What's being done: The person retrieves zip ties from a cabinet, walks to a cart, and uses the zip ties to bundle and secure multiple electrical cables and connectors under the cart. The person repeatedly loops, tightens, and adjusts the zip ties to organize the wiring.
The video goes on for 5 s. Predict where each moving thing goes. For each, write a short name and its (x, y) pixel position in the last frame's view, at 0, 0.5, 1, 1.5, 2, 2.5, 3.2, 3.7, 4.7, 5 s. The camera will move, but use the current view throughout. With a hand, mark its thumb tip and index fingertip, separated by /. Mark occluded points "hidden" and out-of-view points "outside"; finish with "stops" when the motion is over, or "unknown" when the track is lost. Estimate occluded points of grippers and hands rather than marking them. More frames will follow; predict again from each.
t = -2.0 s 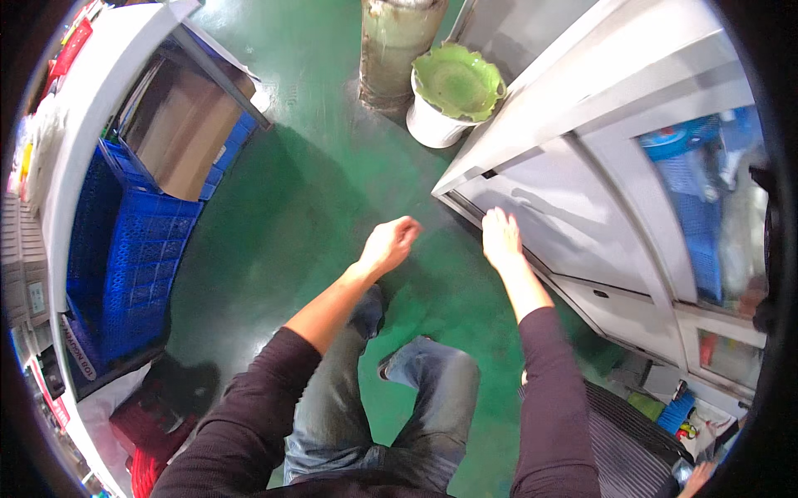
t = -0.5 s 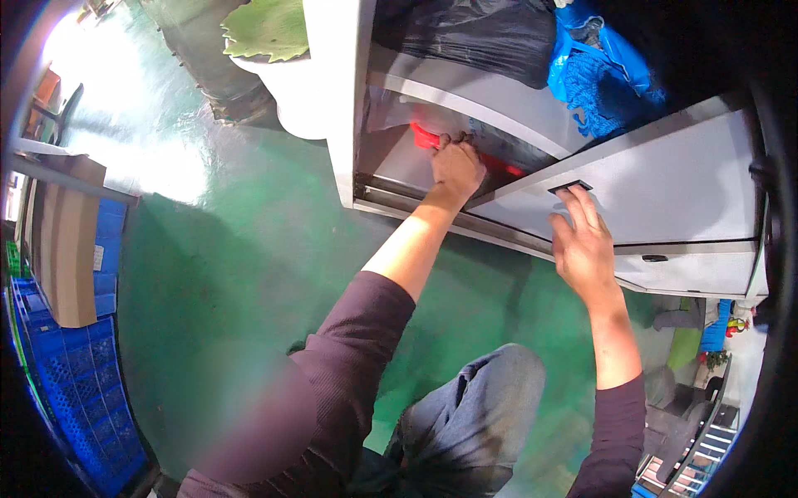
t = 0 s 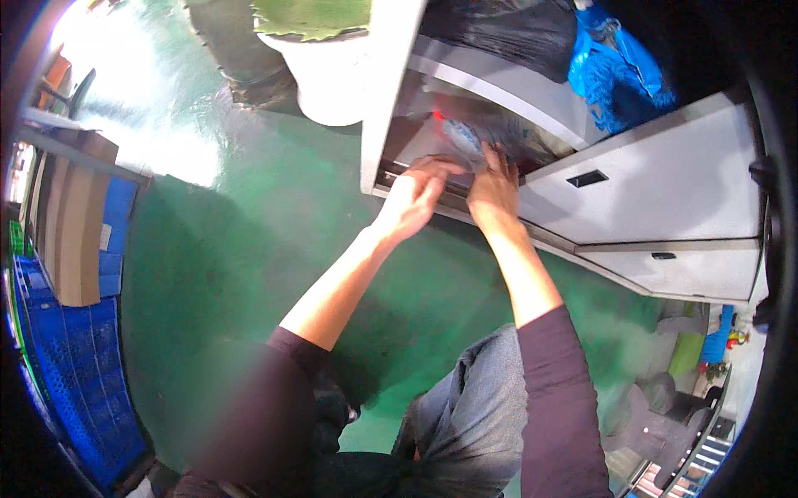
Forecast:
clear bag of nylon cable ties: (468, 147) (498, 201) (500, 195) (509, 212) (488, 210) (483, 203) (480, 190) (482, 187) (487, 186) (485, 199)
left hand: (440, 181)/(448, 167) (494, 237)/(501, 224) (488, 196)/(468, 149) (477, 182)/(502, 168) (475, 180)/(484, 172) (464, 170)/(467, 176) (460, 167)/(464, 176) (463, 168)/(466, 173) (475, 163)/(470, 162) (471, 158)/(468, 160)
right hand: (480, 180)/(483, 177) (554, 161)/(536, 159) (548, 154)/(570, 137) (520, 179)/(521, 171) (480, 174)/(499, 168) (482, 174)/(495, 172) (492, 175)/(496, 167) (484, 172)/(488, 172) (492, 178)/(496, 176) (489, 186)/(492, 182)

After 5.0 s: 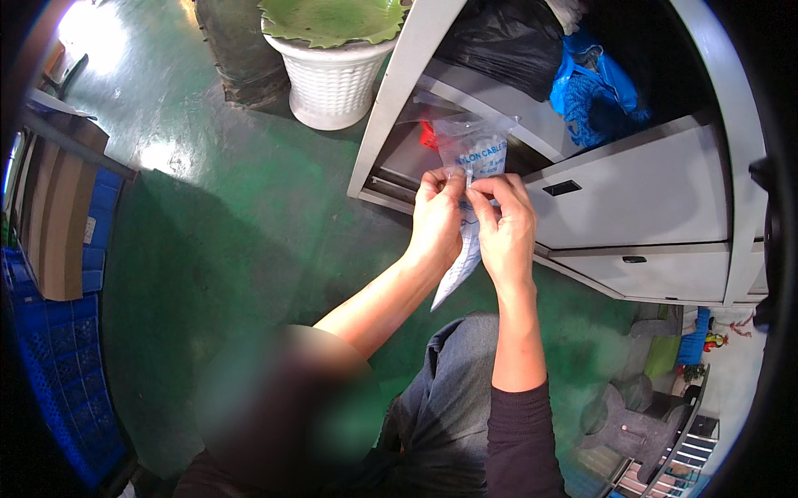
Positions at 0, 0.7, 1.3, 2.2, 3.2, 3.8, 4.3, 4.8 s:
grey sliding cabinet door: (636, 192) (636, 192) (638, 191) (585, 151) hidden hidden hidden hidden
clear bag of nylon cable ties: (468, 205) (443, 142) (466, 136) hidden hidden hidden hidden hidden
white zip tie: (469, 178) (573, 247) (546, 208) (448, 138) hidden outside hidden hidden
left hand: (456, 168)/(453, 169) (406, 131)/(413, 123) (439, 109)/(449, 103) (364, 264)/(358, 265) outside unknown
right hand: (472, 194)/(475, 190) (647, 263)/(637, 250) (539, 203)/(539, 203) (452, 139)/(457, 150) outside outside unknown

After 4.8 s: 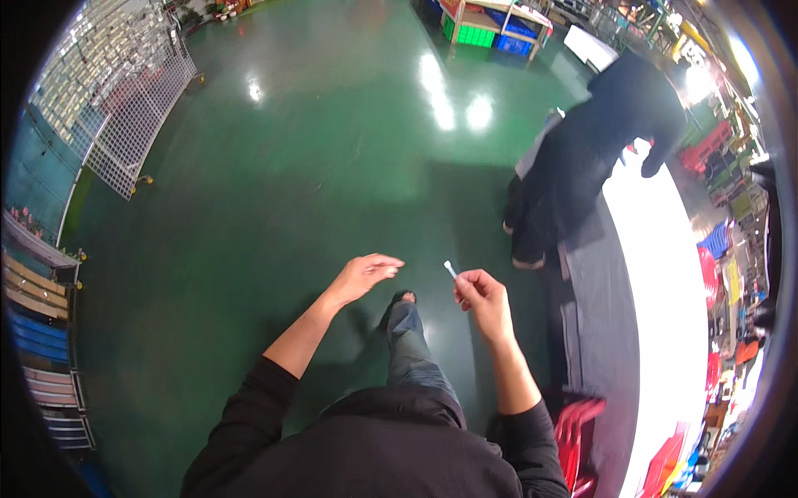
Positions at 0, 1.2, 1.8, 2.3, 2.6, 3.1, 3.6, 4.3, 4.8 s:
white zip tie: (459, 280) (364, 12) outside (324, 40) (357, 5) outside outside outside outside
left hand: (387, 272)/(395, 265) (338, 1)/(340, 2) outside (334, 42)/(331, 44) (357, 5)/(356, 5) outside outside outside outside
right hand: (459, 279)/(456, 281) (405, 8)/(405, 8) outside outside outside outside outside outside outside

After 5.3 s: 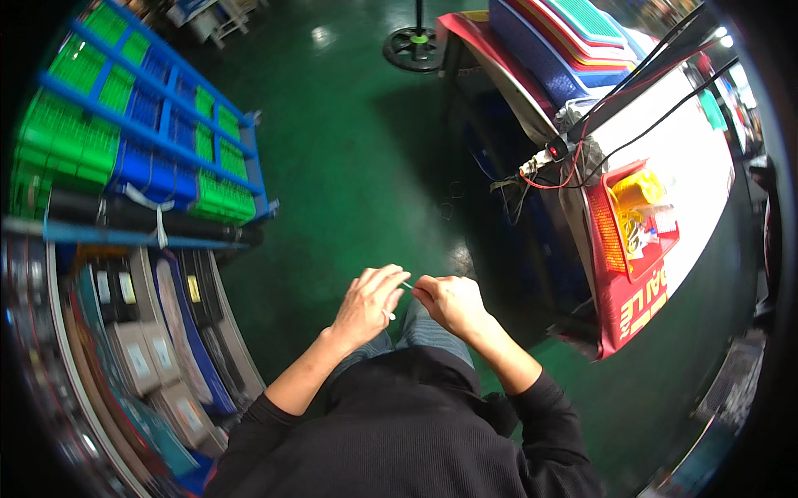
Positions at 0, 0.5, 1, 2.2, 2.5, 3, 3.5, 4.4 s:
white zip tie: (404, 286) (437, 208) (435, 159) (500, 139) (509, 128) (527, 137) (522, 125) hidden
left hand: (400, 292)/(405, 276) (430, 224)/(444, 211) (441, 154)/(458, 162) (488, 136)/(491, 133) (498, 124)/(500, 123) (520, 135)/(522, 133) (514, 123)/(517, 120) (496, 110)/(499, 105)
right hand: (411, 291)/(421, 288) (447, 218)/(453, 219) (468, 176)/(473, 176) (512, 205)/(523, 201) (519, 229)/(528, 225) (526, 243)/(532, 238) (552, 210)/(556, 209) (549, 184)/(555, 182)

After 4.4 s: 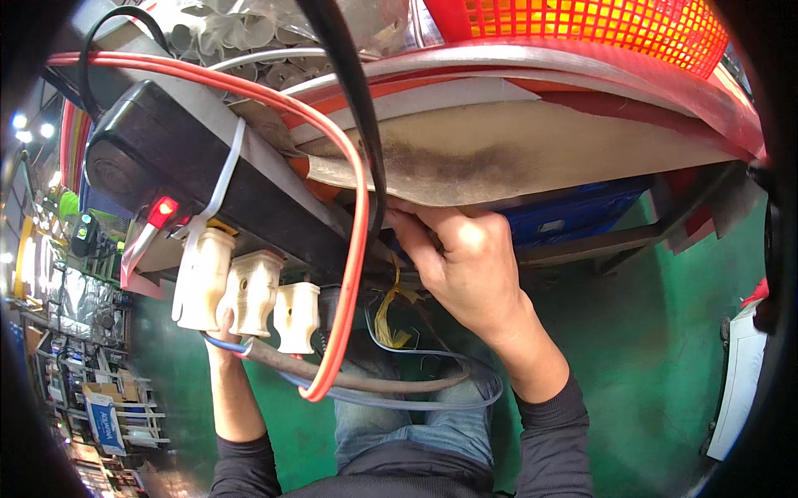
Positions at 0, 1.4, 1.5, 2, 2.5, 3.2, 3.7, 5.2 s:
white zip tie: hidden hidden hidden (245, 275) (254, 285) (286, 323) (290, 290) hidden
left hand: (234, 278)/(232, 265) (254, 283)/(250, 274) (256, 282)/(254, 272) (240, 286)/(239, 278) (247, 305)/(253, 296) (299, 299)/(298, 289) (321, 251)/(321, 243) (315, 226)/(319, 209)
right hand: (402, 221)/(397, 201) (392, 230)/(387, 210) (404, 230)/(399, 208) (433, 237)/(431, 222) (462, 239)/(461, 225) (568, 304)/(572, 304) (564, 285)/(566, 271) (409, 217)/(372, 192)

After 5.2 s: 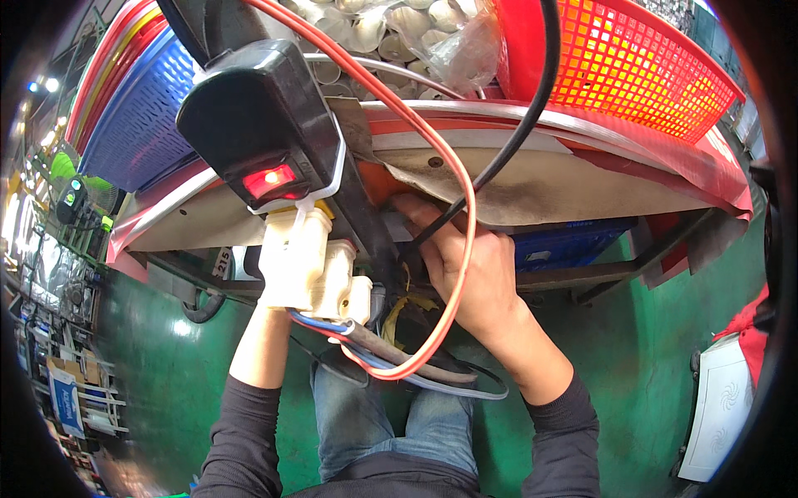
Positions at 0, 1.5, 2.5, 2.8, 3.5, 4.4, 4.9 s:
white zip tie: hidden (316, 238) (335, 227) (358, 213) (335, 257) (348, 273) (329, 245)
left hand: (329, 230)/(334, 215) (297, 254)/(300, 245) (311, 260)/(309, 237) (324, 250)/(320, 227) (329, 274)/(323, 255) (345, 284)/(344, 269) (324, 271)/(322, 251)
right hand: (433, 232)/(407, 205) (466, 237)/(461, 233) (477, 232)/(485, 237) (510, 221)/(513, 204) (463, 223)/(452, 209) (448, 271)/(441, 263) (468, 241)/(464, 239)

